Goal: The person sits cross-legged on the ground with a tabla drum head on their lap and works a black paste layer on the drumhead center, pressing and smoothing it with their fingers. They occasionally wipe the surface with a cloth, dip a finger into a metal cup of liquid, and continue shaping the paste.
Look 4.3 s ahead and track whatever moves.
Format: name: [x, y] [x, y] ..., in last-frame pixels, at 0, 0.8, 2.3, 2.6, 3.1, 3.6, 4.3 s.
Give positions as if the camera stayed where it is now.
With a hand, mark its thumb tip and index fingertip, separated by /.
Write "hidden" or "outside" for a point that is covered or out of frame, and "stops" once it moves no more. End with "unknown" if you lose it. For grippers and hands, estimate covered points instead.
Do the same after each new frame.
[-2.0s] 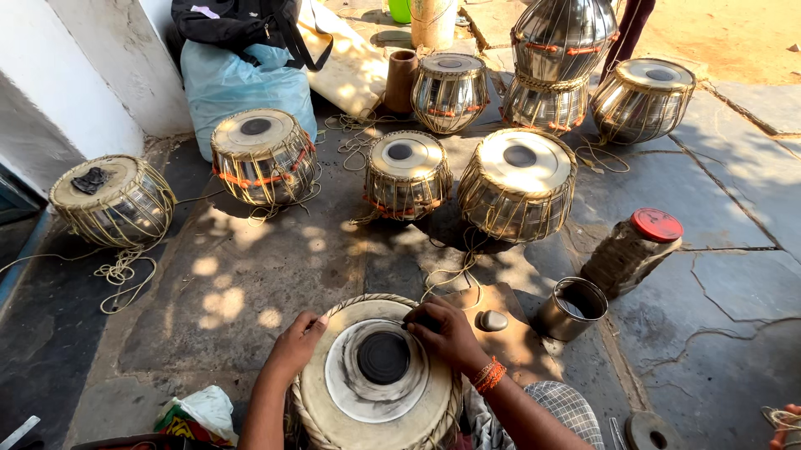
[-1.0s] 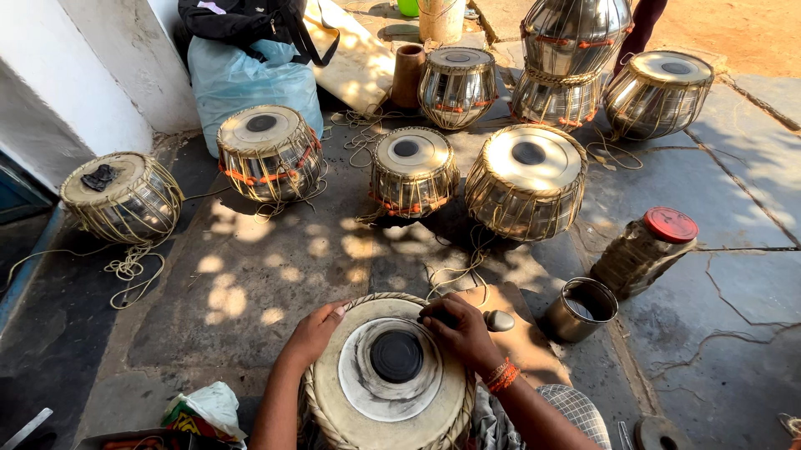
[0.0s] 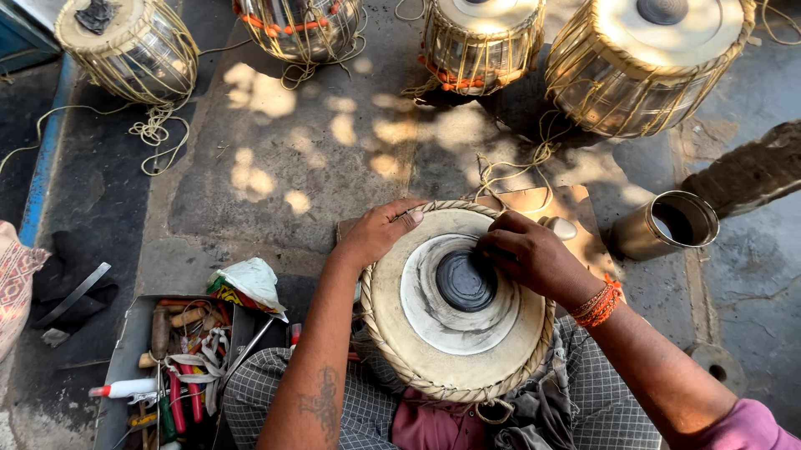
tabla drum with braided rim and black paste center: [458, 300] [387, 281] [434, 303] [384, 275] [387, 284] [399, 285] [398, 287]
small dark scraper blade: hidden hidden hidden hidden [437, 253] [453, 238] [453, 243]
left hand: [422, 217]/[427, 204] [340, 214]/[345, 206] [379, 237]/[379, 213] [322, 226]/[318, 220] [341, 225]/[343, 203] [345, 238]/[341, 218] [357, 210]/[354, 199]
right hand: [487, 258]/[480, 245] [426, 312]/[425, 300] [474, 318]/[471, 305] [422, 299]/[420, 287] [440, 261]/[439, 250] [456, 245]/[457, 237] [458, 250]/[458, 241]

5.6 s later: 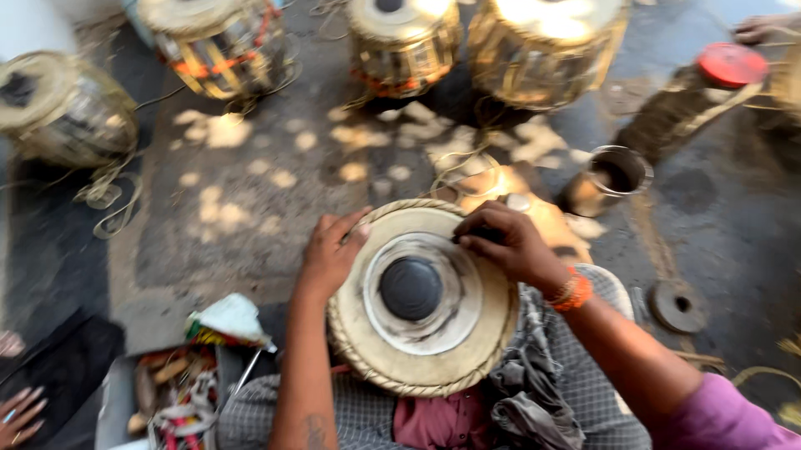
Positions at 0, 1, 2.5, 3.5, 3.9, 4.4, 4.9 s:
tabla drum with braided rim and black paste center: [423, 296] [424, 295] [438, 287] [419, 277] stops
left hand: [366, 234]/[365, 213] [364, 231]/[362, 214] [364, 234]/[366, 222] [330, 237]/[324, 240] [358, 230]/[346, 206] [356, 237]/[345, 216] [347, 240]/[335, 221]
right hand: [462, 242]/[461, 233] [452, 310]/[444, 294] [444, 271]/[432, 259] [454, 260]/[453, 250] [447, 250]/[441, 239] [464, 266]/[457, 256] [466, 294]/[462, 282]

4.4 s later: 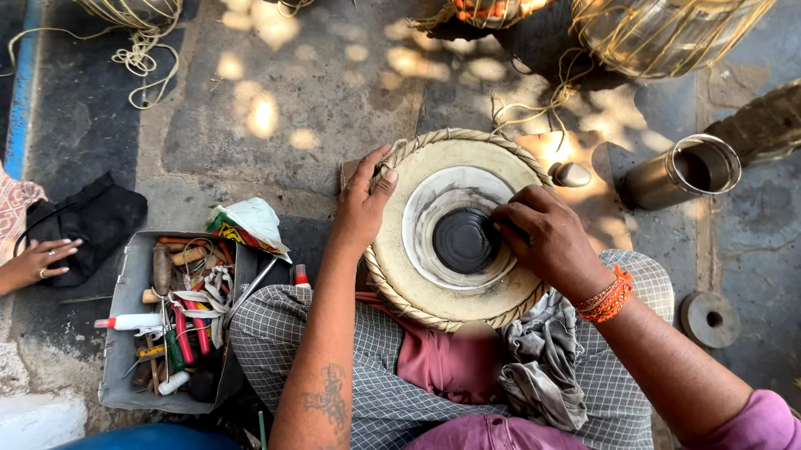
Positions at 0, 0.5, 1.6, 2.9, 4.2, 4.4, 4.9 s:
tabla drum with braided rim and black paste center: [459, 229] [455, 228] [446, 229] [446, 229] [454, 244] stops
stained grey cloth rag: [543, 366] [543, 366] [552, 351] outside [538, 312] [538, 314] [519, 338]
left hand: [395, 171]/[387, 147] [384, 172]/[374, 149] [360, 213]/[317, 184] outside/[630, 441] [394, 183]/[393, 160] [393, 190]/[393, 164] [384, 191]/[381, 169]
right hand: [499, 228]/[496, 216] [494, 256]/[494, 243] [583, 347]/[583, 344] outside/[624, 392] [490, 235]/[464, 215] [505, 255]/[480, 231] [524, 304]/[500, 272]

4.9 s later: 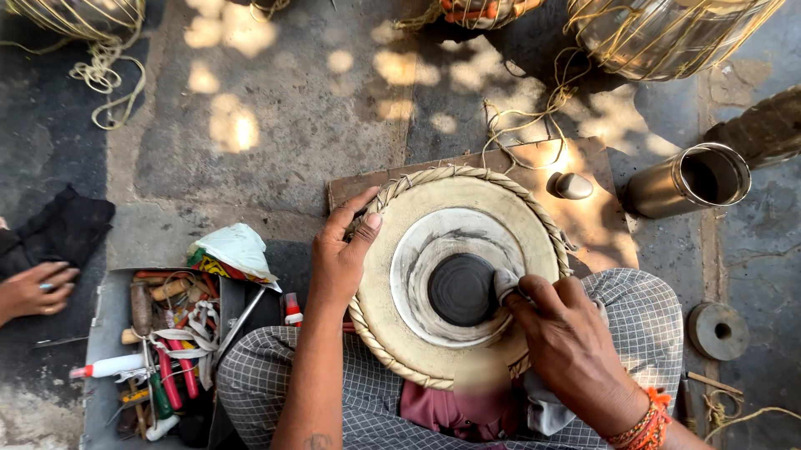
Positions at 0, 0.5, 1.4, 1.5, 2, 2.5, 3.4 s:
tabla drum with braided rim and black paste center: [458, 278] [445, 231] [463, 236] [463, 236] [426, 212] [459, 278] [458, 266]
stained grey cloth rag: [541, 394] [567, 357] [527, 349] [523, 352] [676, 339] [646, 314] [611, 324]
left hand: [379, 217]/[374, 192] [364, 230]/[341, 210] [502, 287]/[507, 264] [510, 278]/[514, 257] [381, 142]/[369, 116] [426, 195]/[429, 169] [407, 185]/[410, 165]
right hand: [534, 331]/[507, 298] [604, 337]/[564, 305] [570, 355]/[552, 330] [563, 384]/[553, 357] outside/[787, 279] [540, 273]/[524, 241] [511, 373]/[493, 351]

